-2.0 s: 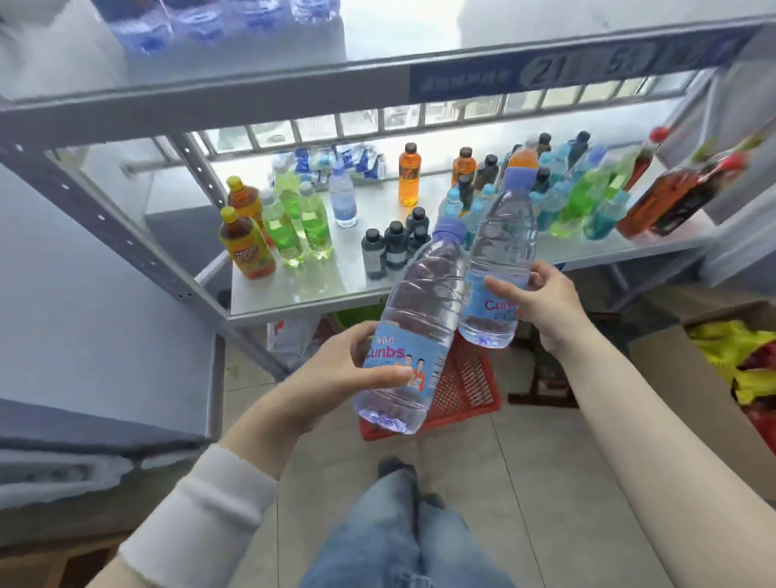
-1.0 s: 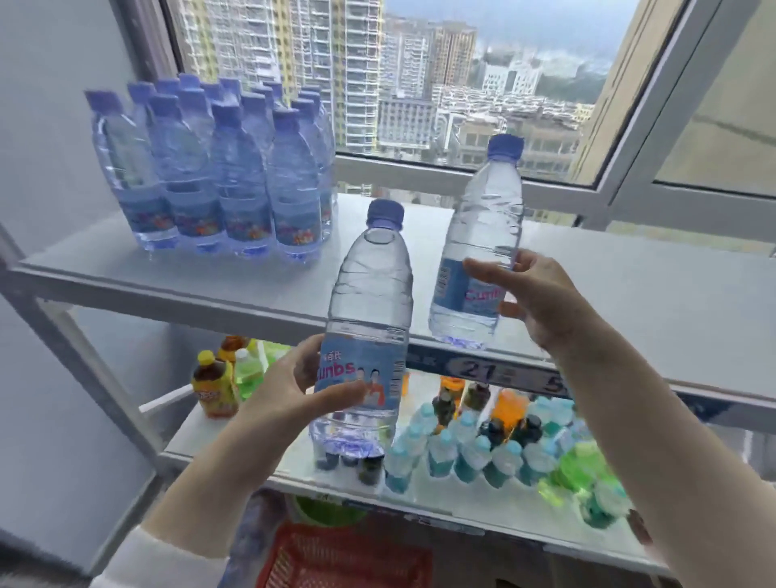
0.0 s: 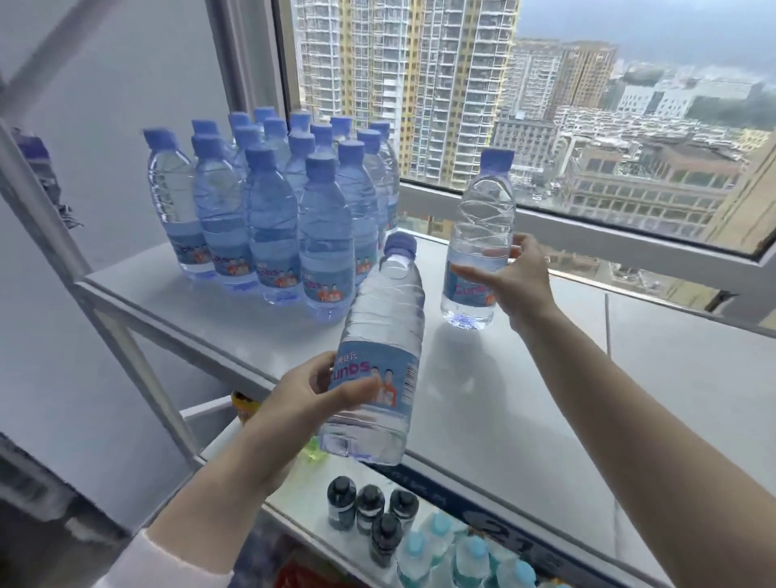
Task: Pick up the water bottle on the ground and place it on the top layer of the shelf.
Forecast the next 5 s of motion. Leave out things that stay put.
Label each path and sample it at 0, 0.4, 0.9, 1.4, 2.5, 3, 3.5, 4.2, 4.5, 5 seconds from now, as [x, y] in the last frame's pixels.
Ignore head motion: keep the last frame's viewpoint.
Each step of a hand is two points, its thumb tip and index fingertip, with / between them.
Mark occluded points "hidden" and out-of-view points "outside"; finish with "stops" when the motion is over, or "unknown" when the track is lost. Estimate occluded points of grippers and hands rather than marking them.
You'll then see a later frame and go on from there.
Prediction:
water bottle with blue cap: [479, 242] [448, 204] [442, 193] [436, 193] [423, 181] [419, 176] stops
water bottle with blue cap: [377, 354] [374, 325] [381, 322] [380, 320] [379, 314] [390, 304] [426, 288] [422, 219] [409, 213] [405, 210]
left hand: [388, 399]/[385, 365] [384, 336]/[381, 328] [394, 334]/[387, 324] [393, 331]/[388, 324] [388, 324]/[385, 320] [399, 319]/[395, 315] [442, 318]/[422, 297] [389, 320]/[373, 300] [385, 319]/[366, 300] [383, 318]/[366, 299]
right hand: [452, 268]/[494, 241] [415, 230]/[460, 215] [406, 226]/[455, 204] [418, 244]/[443, 213] [405, 226]/[428, 199] [427, 212]/[447, 217] [427, 250]/[417, 249] [400, 222]/[424, 188] [387, 211]/[418, 175] [386, 209]/[420, 168]

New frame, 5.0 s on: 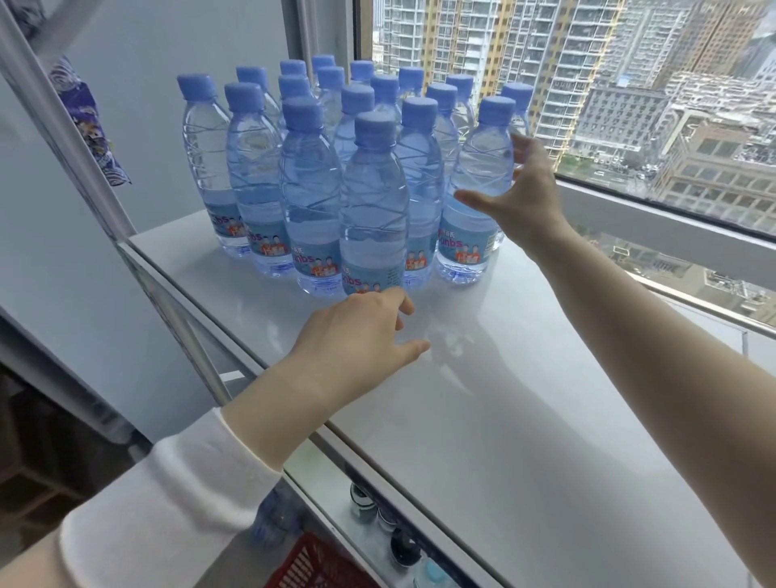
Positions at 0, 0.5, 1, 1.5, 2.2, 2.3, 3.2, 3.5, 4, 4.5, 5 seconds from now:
water bottle with blue cap: hidden hidden hidden [256, 523] [256, 523] [256, 523] [256, 523] [256, 523] [256, 523] [244, 524] [211, 523]
left hand: [430, 336]/[412, 306] [412, 346]/[395, 315] [318, 396]/[321, 352] [183, 501]/[206, 449] [28, 436]/[54, 415] [49, 442]/[73, 422] [121, 548]/[118, 551] [171, 556]/[169, 559] [255, 519]/[252, 531] [250, 515]/[252, 520] [215, 521]/[217, 517]
right hand: [453, 192]/[505, 140] [460, 197]/[525, 138] [438, 331]/[512, 282] [270, 522]/[357, 450] [66, 502]/[117, 473] [84, 510]/[132, 479] [171, 557]/[198, 557] [196, 572]/[214, 577] [266, 555]/[276, 562] [275, 539]/[274, 546] [279, 497]/[281, 514]

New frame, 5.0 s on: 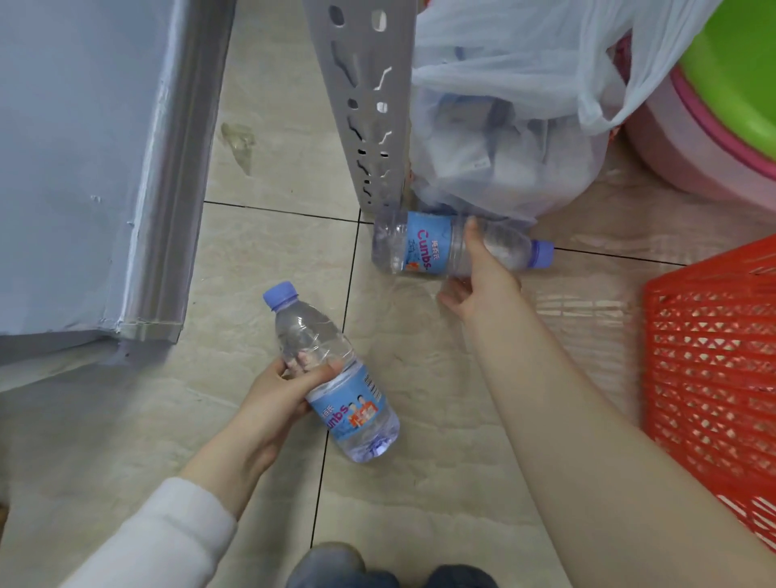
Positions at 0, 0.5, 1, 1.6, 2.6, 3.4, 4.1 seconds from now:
water bottle with blue cap: [333, 373] [340, 406] hidden hidden hidden hidden hidden
water bottle with blue cap: [461, 246] [499, 334] hidden hidden hidden hidden hidden
left hand: [346, 367]/[333, 353] [345, 409]/[336, 379] unknown
right hand: [459, 216]/[466, 255] [480, 312]/[506, 322] unknown

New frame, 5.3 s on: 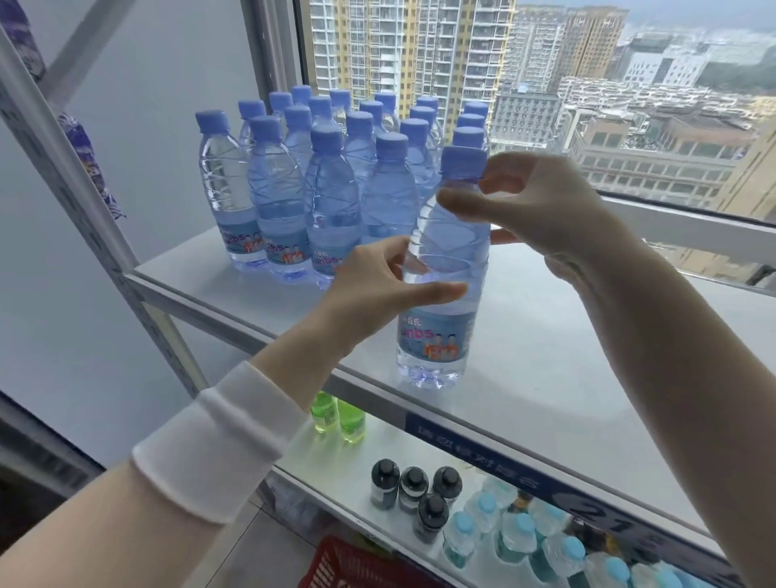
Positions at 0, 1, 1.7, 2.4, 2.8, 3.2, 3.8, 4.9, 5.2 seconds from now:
water bottle with blue cap: [444, 269] [442, 243] [437, 241] [437, 240] [423, 236] [416, 234] [421, 243] stops
water bottle with blue cap: [389, 206] [389, 206] [392, 227] [385, 234] stops
water bottle with blue cap: [332, 209] [332, 209] [332, 209] [332, 209] [330, 215] [320, 223] stops
left hand: [473, 294]/[449, 261] [362, 160]/[360, 136] [399, 155]/[416, 132] [361, 136]/[377, 105] [337, 152]/[350, 130] [323, 166]/[345, 138] [277, 138]/[292, 123] [223, 118]/[234, 110] [219, 122]/[230, 111]
right hand: [437, 196]/[452, 179] [432, 177]/[452, 163] [422, 220]/[480, 193] [425, 207]/[493, 180] [423, 123]/[468, 112] [420, 116]/[453, 127] [473, 210]/[461, 202] [289, 124]/[342, 111] [235, 132]/[264, 98]

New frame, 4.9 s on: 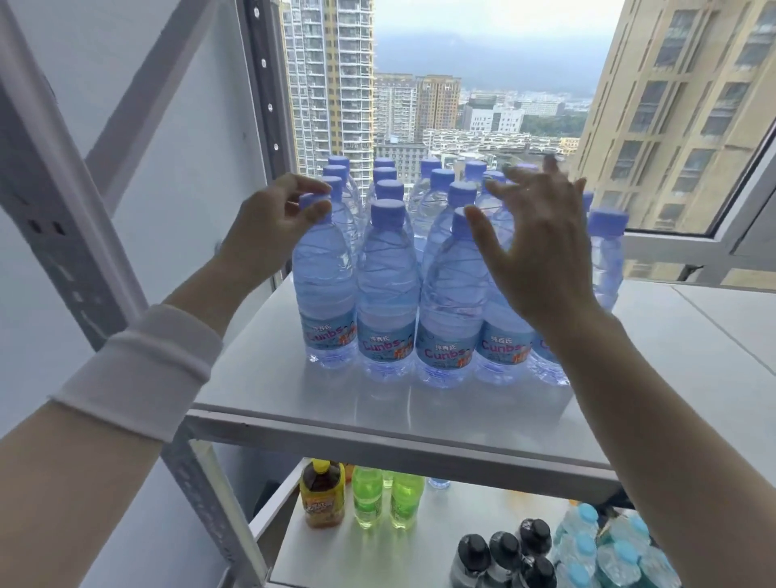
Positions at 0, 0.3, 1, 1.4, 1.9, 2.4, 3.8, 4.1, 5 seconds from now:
water bottle with blue cap: hidden hidden hidden hidden hidden hidden [330, 170] [330, 170] [334, 194]
water bottle with blue cap: hidden hidden hidden hidden hidden hidden [370, 192] [370, 192] [379, 205]
left hand: [330, 201]/[330, 190] [329, 207]/[333, 193] [334, 230]/[333, 198] [336, 227]/[336, 195] [392, 225]/[394, 173] [407, 228]/[407, 189] [344, 192]/[346, 179] [342, 189]/[342, 176] [334, 168]/[335, 174]
right hand: [470, 205]/[486, 185] [380, 217]/[391, 178] [440, 264]/[437, 211] [436, 251]/[451, 201] [460, 235]/[457, 194] [514, 245]/[502, 204] [370, 204]/[373, 187] [374, 204]/[377, 188] [369, 174]/[374, 161]

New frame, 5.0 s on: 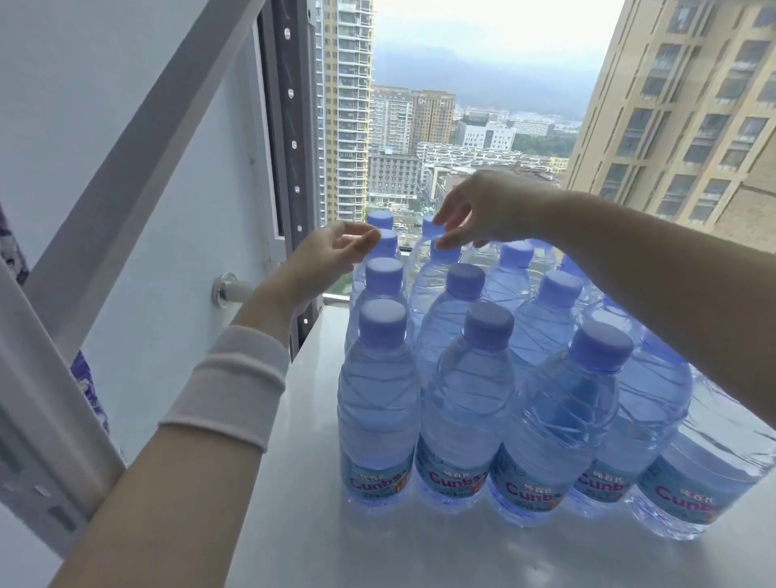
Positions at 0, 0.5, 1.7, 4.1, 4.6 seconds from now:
left hand: [384, 236]/[378, 237] [390, 252]/[387, 244] [385, 220]/[388, 215] unknown
right hand: [431, 248]/[431, 226] [435, 266]/[432, 243] [427, 234]/[424, 216] [630, 163]/[605, 177] outside/[713, 333]

